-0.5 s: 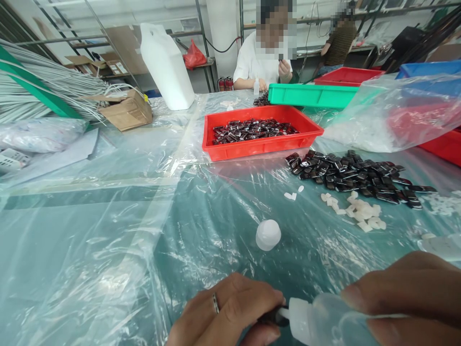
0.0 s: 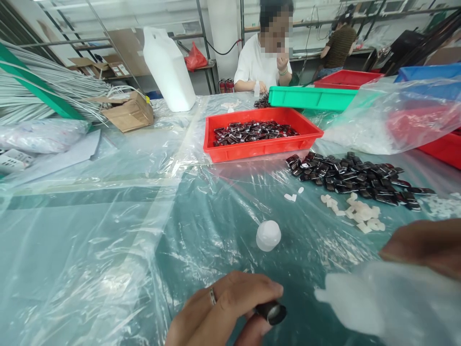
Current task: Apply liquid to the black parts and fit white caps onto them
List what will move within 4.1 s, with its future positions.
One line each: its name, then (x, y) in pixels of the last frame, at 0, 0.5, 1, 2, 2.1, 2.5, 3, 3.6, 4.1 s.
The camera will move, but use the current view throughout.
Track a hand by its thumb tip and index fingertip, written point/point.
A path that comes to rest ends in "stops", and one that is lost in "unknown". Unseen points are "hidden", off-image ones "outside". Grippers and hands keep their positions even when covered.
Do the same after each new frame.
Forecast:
small translucent squeeze bottle: hidden (335, 275) outside stops
small black plastic part: hidden (233, 270) (228, 259) (250, 315) (250, 311) (252, 296) (247, 299) (239, 303) (242, 314)
small white cap: (294, 198) (294, 198) (294, 198) (316, 204) (319, 237) (304, 277) (296, 273) (271, 266) (271, 275)

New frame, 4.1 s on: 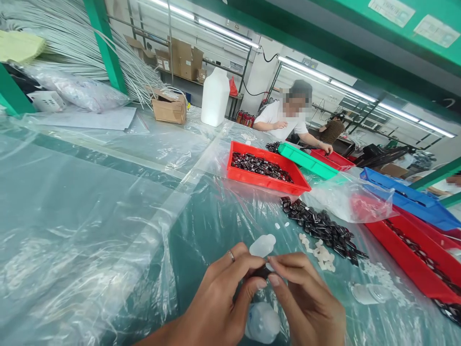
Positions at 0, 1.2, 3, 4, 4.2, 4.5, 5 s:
small black plastic part: (261, 272) (265, 277) hidden (269, 274) (269, 277) (271, 282) (268, 284)
small white cap: hidden hidden hidden (282, 278) (281, 281) (282, 287) (277, 288)
right hand: (273, 276)/(269, 269) (281, 278)/(280, 279) (388, 284)/(390, 282) (285, 277)/(282, 283) (282, 279)/(281, 290) (281, 286)/(280, 292) (275, 285)/(278, 294)

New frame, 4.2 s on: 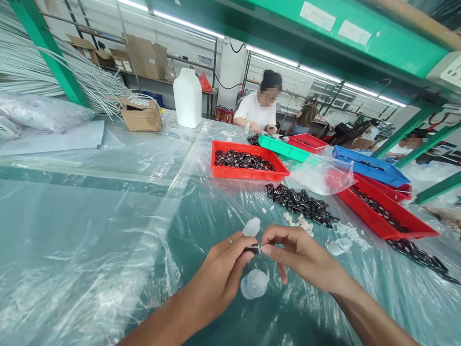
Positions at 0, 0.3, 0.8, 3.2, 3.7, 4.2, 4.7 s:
small translucent squeeze bottle: (254, 284) (254, 284) (254, 284) (254, 284) (254, 284) (253, 283) (288, 229)
small black plastic part: (252, 249) (254, 252) (252, 254) (435, 250) hidden hidden hidden
small black plastic part: hidden hidden hidden hidden hidden (214, 271) (249, 237)
left hand: (248, 252)/(263, 254) (249, 255)/(265, 259) (247, 256)/(259, 263) unknown
right hand: (259, 247)/(262, 255) (259, 251)/(261, 257) (256, 253)/(260, 259) (426, 241)/(421, 246) unknown

